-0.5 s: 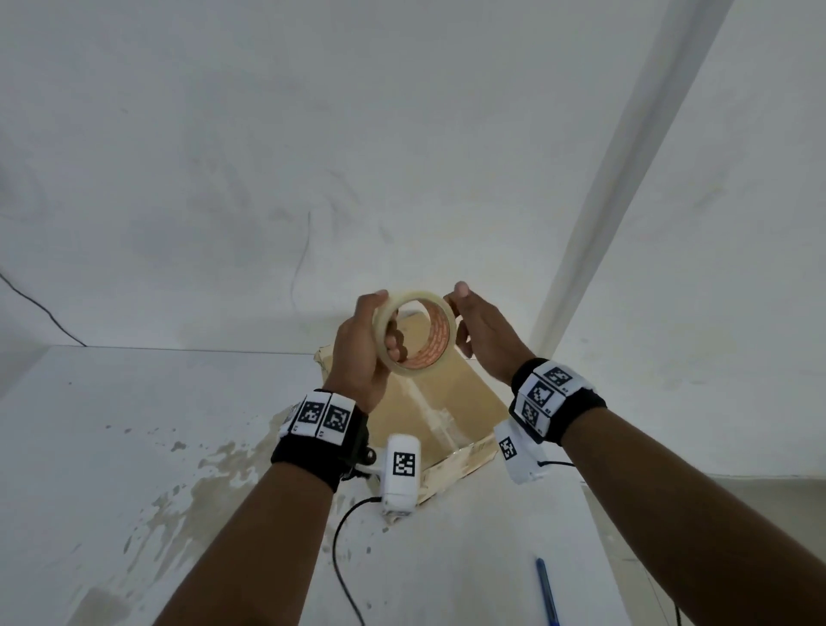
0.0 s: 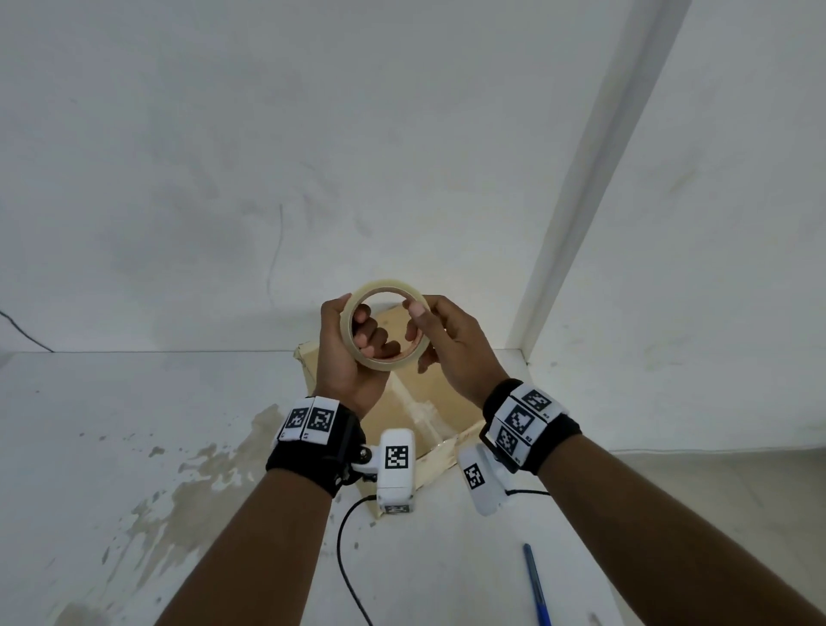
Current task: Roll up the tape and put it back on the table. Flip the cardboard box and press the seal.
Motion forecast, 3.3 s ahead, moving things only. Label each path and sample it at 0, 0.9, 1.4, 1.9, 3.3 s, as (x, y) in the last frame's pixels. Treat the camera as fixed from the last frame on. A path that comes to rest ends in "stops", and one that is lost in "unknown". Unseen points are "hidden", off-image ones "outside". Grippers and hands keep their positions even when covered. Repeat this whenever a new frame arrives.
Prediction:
brown cardboard box: (403, 403) (403, 403) (403, 403) (403, 403) (404, 385)

